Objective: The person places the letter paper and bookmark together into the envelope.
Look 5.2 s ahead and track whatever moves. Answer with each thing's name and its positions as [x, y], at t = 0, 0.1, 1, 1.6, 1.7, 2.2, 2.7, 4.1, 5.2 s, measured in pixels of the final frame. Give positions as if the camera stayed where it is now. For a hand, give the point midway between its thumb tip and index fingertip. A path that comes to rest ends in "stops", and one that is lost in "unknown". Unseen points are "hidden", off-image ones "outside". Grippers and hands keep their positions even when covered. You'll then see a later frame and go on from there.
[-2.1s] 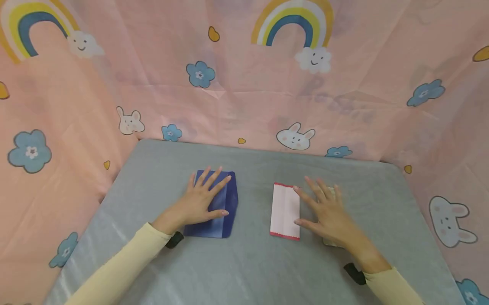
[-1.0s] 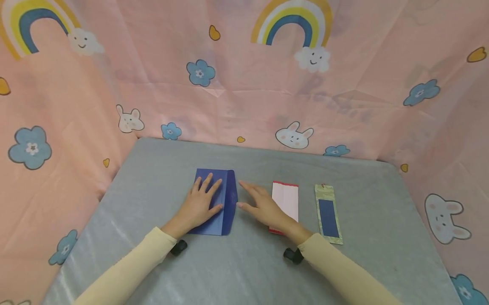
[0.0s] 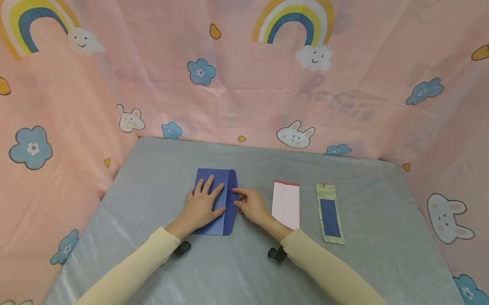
right hand: [240, 196] [241, 196] [242, 196] [242, 195] [242, 195] [241, 195] [252, 190] [304, 196] [299, 197]

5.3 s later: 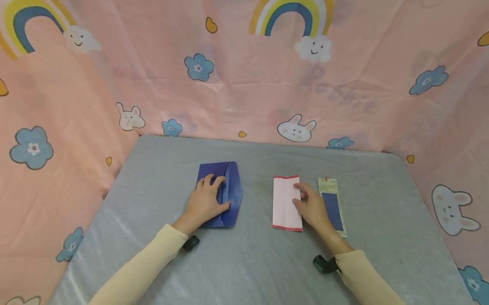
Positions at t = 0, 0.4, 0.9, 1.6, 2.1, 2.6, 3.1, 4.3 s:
folded white letter paper with red edges: [287, 203] [282, 197] [264, 188] [247, 191] [239, 200] [234, 193] [231, 194] [228, 194]
right hand: [300, 192] [295, 188] [281, 181] [263, 184] [254, 191] [248, 185] [244, 185] [242, 184]

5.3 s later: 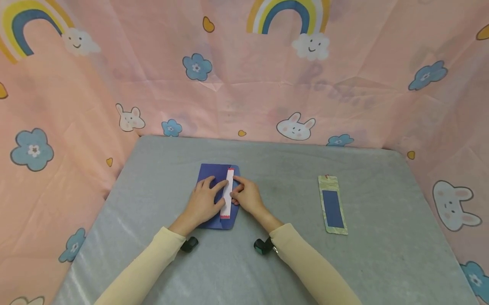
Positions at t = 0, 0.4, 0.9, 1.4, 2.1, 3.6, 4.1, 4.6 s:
blue envelope: [218, 197] [218, 196] [228, 195] stops
folded white letter paper with red edges: [227, 193] [228, 193] [237, 193] [238, 192] [236, 193] [234, 191] hidden hidden
left hand: [232, 189] [229, 186] [237, 187] [242, 186] stops
right hand: [239, 184] [239, 184] [250, 183] [249, 184] [248, 187] [243, 191] [251, 190] [303, 188]

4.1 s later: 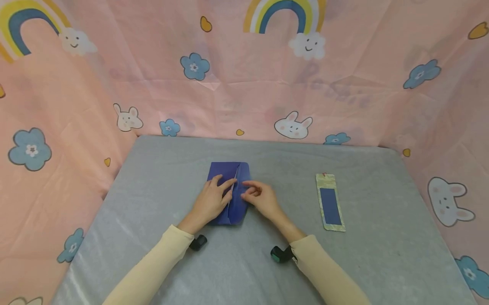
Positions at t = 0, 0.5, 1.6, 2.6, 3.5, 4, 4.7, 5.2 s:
green and blue bookmark with pink tassel: [330, 202] [330, 202] [327, 204] [315, 200] [273, 192] [255, 194] [245, 196] [241, 195]
right hand: [250, 189] [301, 186] [336, 192] [325, 190] [284, 183] [265, 186] [256, 188] [251, 187]

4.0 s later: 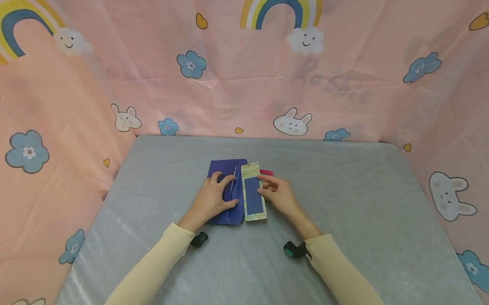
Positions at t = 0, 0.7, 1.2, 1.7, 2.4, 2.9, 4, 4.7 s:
green and blue bookmark with pink tassel: [254, 192] [244, 194] [241, 193] [238, 192] stops
right hand: [264, 184] [255, 186] [251, 186] [247, 186] [249, 182] [250, 182] [258, 167] [246, 175]

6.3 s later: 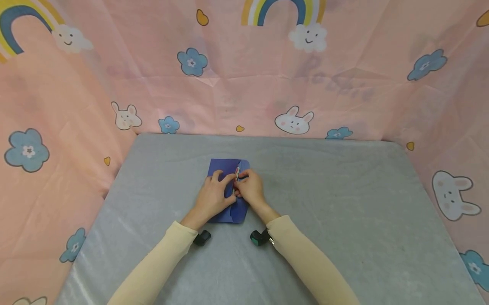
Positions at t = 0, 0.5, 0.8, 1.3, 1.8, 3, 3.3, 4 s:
green and blue bookmark with pink tassel: [235, 186] [233, 196] [233, 194] hidden hidden hidden hidden hidden
right hand: [243, 179] [242, 180] [242, 183] [240, 187] [242, 185] [241, 186] [242, 185] [257, 184]

